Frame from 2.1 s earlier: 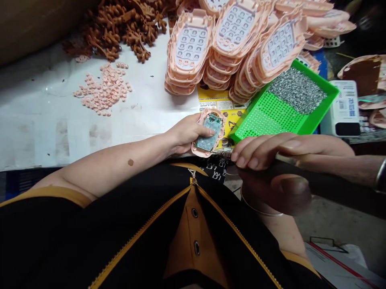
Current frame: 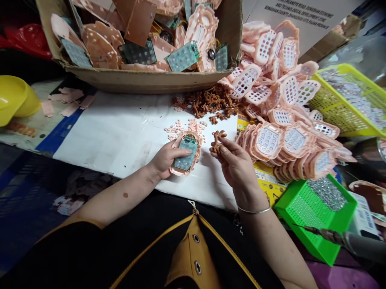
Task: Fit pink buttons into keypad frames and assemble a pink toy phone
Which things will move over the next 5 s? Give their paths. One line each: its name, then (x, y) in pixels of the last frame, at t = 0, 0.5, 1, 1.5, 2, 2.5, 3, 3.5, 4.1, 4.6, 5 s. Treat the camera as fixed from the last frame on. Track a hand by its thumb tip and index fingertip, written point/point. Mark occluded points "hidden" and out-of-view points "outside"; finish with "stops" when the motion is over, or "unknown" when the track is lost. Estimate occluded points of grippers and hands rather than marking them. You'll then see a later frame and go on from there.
pink phone back shell with circuit board: (186, 154) (196, 177) (196, 179) (195, 181) (195, 184) (194, 184) (214, 170) (213, 174) (210, 181) (209, 182) (200, 162)
brown antler piece: (217, 142) (227, 160) (212, 161) (209, 161) (209, 164) (213, 167) (230, 147) (234, 149) (232, 157) (230, 158) (208, 136)
pink keypad front frame: (268, 141) (268, 141) (268, 141) (268, 141) (268, 141) (268, 141) (270, 141) (233, 175) (228, 184) (226, 185) (222, 177)
left hand: (194, 153)/(197, 146) (206, 181)/(209, 170) (206, 184)/(208, 176) (203, 184)/(207, 176) (203, 191)/(206, 184) (202, 187)/(209, 179) (225, 172)/(225, 166) (222, 176)/(225, 169) (219, 183)/(222, 178) (218, 185)/(220, 176) (192, 147)/(210, 153)
right hand: (220, 146)/(219, 139) (226, 169)/(230, 160) (215, 170)/(218, 162) (216, 168)/(214, 159) (206, 164)/(212, 160) (238, 160)/(236, 157) (277, 162)/(271, 157) (235, 199)/(244, 187) (255, 201)/(213, 164) (245, 192)/(219, 171) (239, 183)/(221, 166)

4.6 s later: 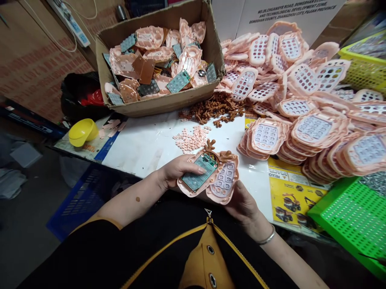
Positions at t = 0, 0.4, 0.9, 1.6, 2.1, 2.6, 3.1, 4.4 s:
pink phone back shell with circuit board: (199, 173) (195, 158) (202, 162) (215, 168) (208, 172) (219, 172) (212, 170) (245, 167)
brown antler piece: (217, 151) (198, 135) (217, 140) (233, 149) (212, 150) (208, 156) (189, 142) (263, 147)
pink keypad front frame: (224, 179) (221, 173) (215, 168) (224, 172) (209, 178) (219, 178) (208, 174) (249, 173)
left hand: (205, 173)/(212, 168) (185, 145)/(204, 150) (212, 163)/(208, 143) (220, 161)/(215, 148) (222, 170)/(219, 159) (217, 168)/(221, 154) (198, 157)/(209, 151) (247, 188)/(238, 159)
right hand: (234, 181)/(216, 167) (232, 174)/(218, 162) (213, 174)/(210, 156) (216, 180)/(213, 159) (217, 174)/(206, 165) (218, 184)/(224, 161) (211, 192)/(214, 166) (254, 177)/(246, 157)

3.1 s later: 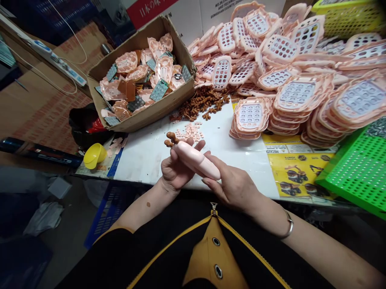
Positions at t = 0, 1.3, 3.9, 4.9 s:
pink phone back shell with circuit board: (198, 160) (233, 150) (289, 181) (288, 182)
electric screwdriver: (339, 208) (339, 208) outside outside
brown antler piece: (171, 140) (242, 127) (298, 155) (297, 156)
pink keypad front frame: (194, 165) (238, 155) hidden hidden
left hand: (177, 151)/(192, 144) (232, 169)/(223, 144) (312, 182)/(305, 175) (310, 182)/(308, 174)
right hand: (202, 181)/(202, 156) (245, 158)/(237, 141) unknown

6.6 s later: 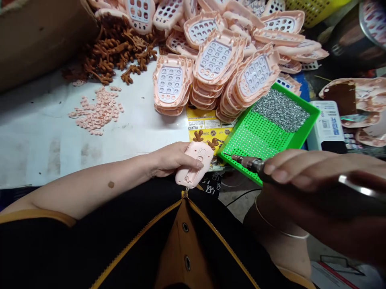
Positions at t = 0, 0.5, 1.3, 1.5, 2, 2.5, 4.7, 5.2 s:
pink phone back shell with circuit board: (194, 165) (191, 166) (191, 158) (195, 156) (197, 149) stops
electric screwdriver: (294, 178) hidden (335, 189) (332, 181) (322, 204) (310, 232) hidden (257, 249)
brown antler piece: (206, 140) (203, 140) (198, 131) (199, 127) (196, 121) (192, 120) (190, 121) (194, 122)
left hand: (205, 169)/(207, 161) (202, 170)/(207, 160) (201, 156)/(206, 149) (203, 151)/(207, 144) (203, 142)/(205, 136) (202, 138)/(201, 133) (203, 138)/(202, 135) (205, 140)/(204, 135)

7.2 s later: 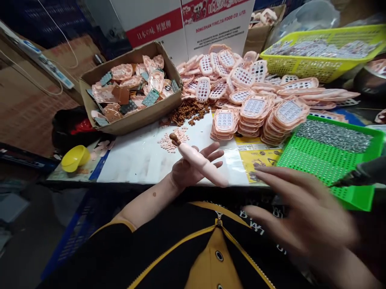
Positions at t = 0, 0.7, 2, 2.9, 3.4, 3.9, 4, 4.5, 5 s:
pink phone back shell with circuit board: (202, 164) (164, 171) hidden hidden hidden hidden hidden hidden hidden
brown antler piece: (175, 139) (150, 162) hidden hidden hidden hidden hidden hidden hidden
left hand: (193, 155)/(202, 156) (158, 175)/(162, 170) (132, 223)/(130, 220) (114, 140)/(112, 135) unknown
right hand: (238, 204)/(248, 172) (176, 180)/(176, 174) unknown

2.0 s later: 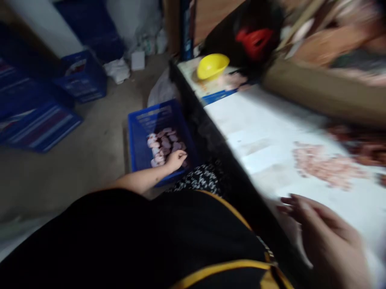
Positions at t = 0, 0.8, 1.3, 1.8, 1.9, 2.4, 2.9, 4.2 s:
bunch of brown antler pieces: (362, 146) (362, 146) (362, 146) (362, 146) (362, 146) (362, 146) outside outside
left hand: (187, 154)/(185, 149) outside unknown

